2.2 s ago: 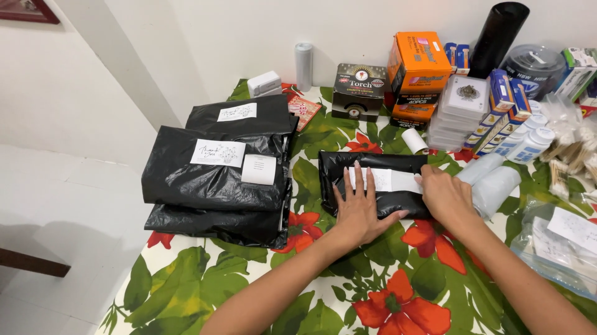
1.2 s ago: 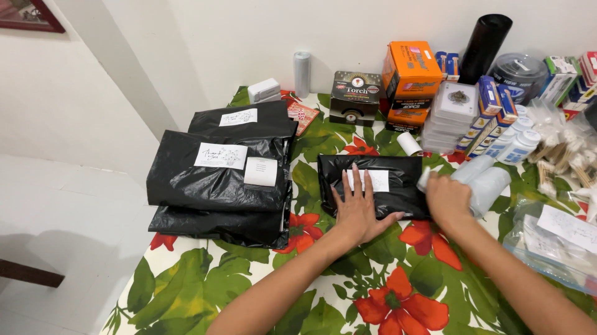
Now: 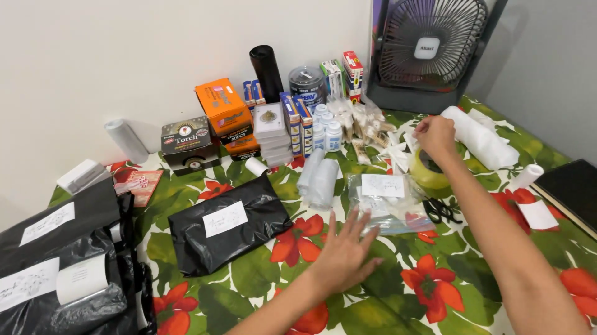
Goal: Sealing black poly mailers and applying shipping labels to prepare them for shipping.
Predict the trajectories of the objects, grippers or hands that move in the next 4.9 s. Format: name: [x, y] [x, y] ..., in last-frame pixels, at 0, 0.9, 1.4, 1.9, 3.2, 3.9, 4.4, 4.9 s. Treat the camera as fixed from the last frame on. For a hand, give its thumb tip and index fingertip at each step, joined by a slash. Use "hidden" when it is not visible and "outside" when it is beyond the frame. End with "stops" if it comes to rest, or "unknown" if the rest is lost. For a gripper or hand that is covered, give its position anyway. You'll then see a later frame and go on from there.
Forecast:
small black poly mailer with white label: [229, 224] [231, 224] [229, 222] [225, 225] [235, 222] [182, 199] [52, 211] [62, 222]
left hand: [383, 259]/[379, 224] [199, 233]/[173, 219] [186, 258]/[167, 231] [225, 219]/[211, 191] [179, 221]/[157, 227] [107, 196]/[117, 206] outside outside
right hand: [415, 133]/[415, 136] [290, 182]/[292, 169] [260, 207]/[263, 187] [229, 218]/[209, 198] [261, 189]/[275, 188] [218, 164]/[231, 171] [84, 177]/[107, 172] [90, 187]/[112, 179]

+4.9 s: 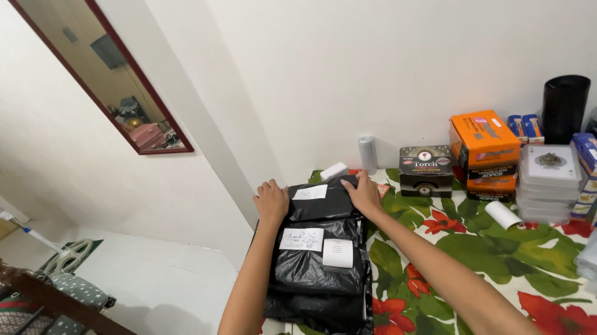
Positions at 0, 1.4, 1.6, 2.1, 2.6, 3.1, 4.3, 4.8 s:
small black poly mailer with white label: [319, 201] [307, 197] stops
thick roll of clear plastic bags: outside outside outside outside outside outside [499, 241] [487, 231]
left hand: [286, 186]/[274, 186] [478, 214]/[467, 202] [497, 220]/[475, 197] [572, 231]/[553, 215] outside outside [511, 243]/[493, 221] [458, 210]/[504, 228]
right hand: [342, 182]/[355, 181] [532, 313]/[511, 290] outside/[540, 324] outside outside outside [484, 296]/[521, 196] [476, 280]/[519, 180]

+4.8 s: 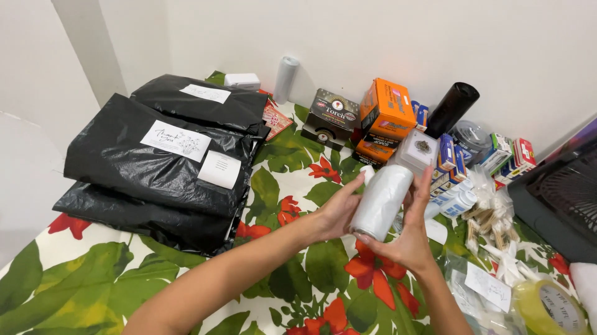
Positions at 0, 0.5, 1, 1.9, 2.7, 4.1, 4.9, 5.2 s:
thick roll of clear plastic bags: [382, 202] [398, 211] [397, 214] [409, 197] [383, 212] [363, 219] stops
thin roll of clear plastic bags: [432, 210] [432, 210] [432, 210] [432, 210] [432, 210] [432, 210] [432, 210] [415, 226]
left hand: [366, 175]/[388, 201] [377, 196]/[382, 201] [381, 211]/[385, 210] [400, 230]/[405, 184] [396, 224]/[391, 198] [346, 236]/[348, 212] [352, 237]/[343, 190] [368, 210]/[354, 167]
right hand: [355, 242]/[433, 166] [378, 248]/[458, 175] [376, 250]/[453, 179] [362, 235]/[439, 181] [350, 244]/[432, 187] [370, 229]/[368, 210] [369, 235]/[379, 202] [428, 229]/[417, 205]

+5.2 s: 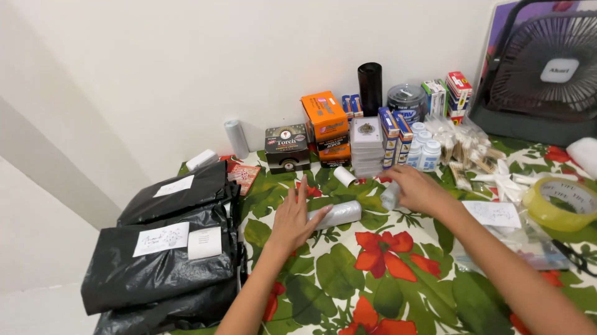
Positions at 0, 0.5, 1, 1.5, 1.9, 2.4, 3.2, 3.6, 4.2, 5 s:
thick roll of clear plastic bags: [336, 215] [340, 215] [353, 228] [347, 228] [347, 230] [357, 229] [331, 208] stops
thin roll of clear plastic bags: [392, 195] [379, 186] [368, 211] [356, 207] [363, 217] [373, 228] [365, 228] [369, 234] [341, 222] [334, 231]
left hand: [330, 207]/[306, 178] [335, 207]/[332, 189] [361, 224]/[367, 205] [356, 230]/[351, 209] [344, 233]/[347, 209] [343, 231]/[344, 213] [354, 221]/[353, 237] [366, 242]/[365, 218] [335, 215]/[329, 223] [312, 205]/[309, 204]
right hand: [400, 192]/[380, 177] [385, 197]/[378, 185] [353, 234]/[351, 217] [350, 247]/[343, 221] [349, 244]/[346, 222] [353, 232]/[349, 225] [374, 241]/[371, 226] [368, 250]/[365, 234] [354, 233]/[346, 216] [348, 232]/[347, 222]

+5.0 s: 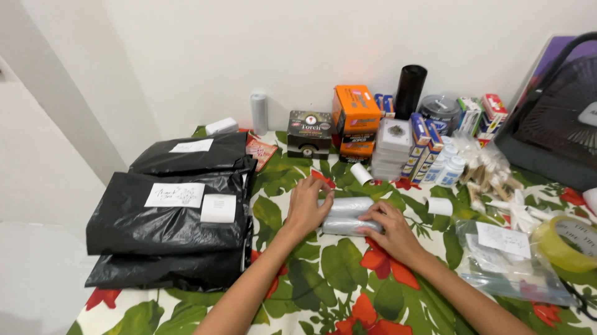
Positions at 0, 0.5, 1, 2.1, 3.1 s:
roll of black poly bags: [409, 91] [409, 91] [409, 91] [407, 92] [398, 188]
left hand: [331, 196]/[328, 195] [352, 221]/[349, 198] [350, 213]/[344, 195] [345, 209]/[343, 193] [348, 194]/[351, 167]
right hand: [360, 231]/[362, 221] [356, 219]/[359, 204] [369, 196]/[366, 185] [392, 96]/[424, 76] [408, 170]/[407, 158]

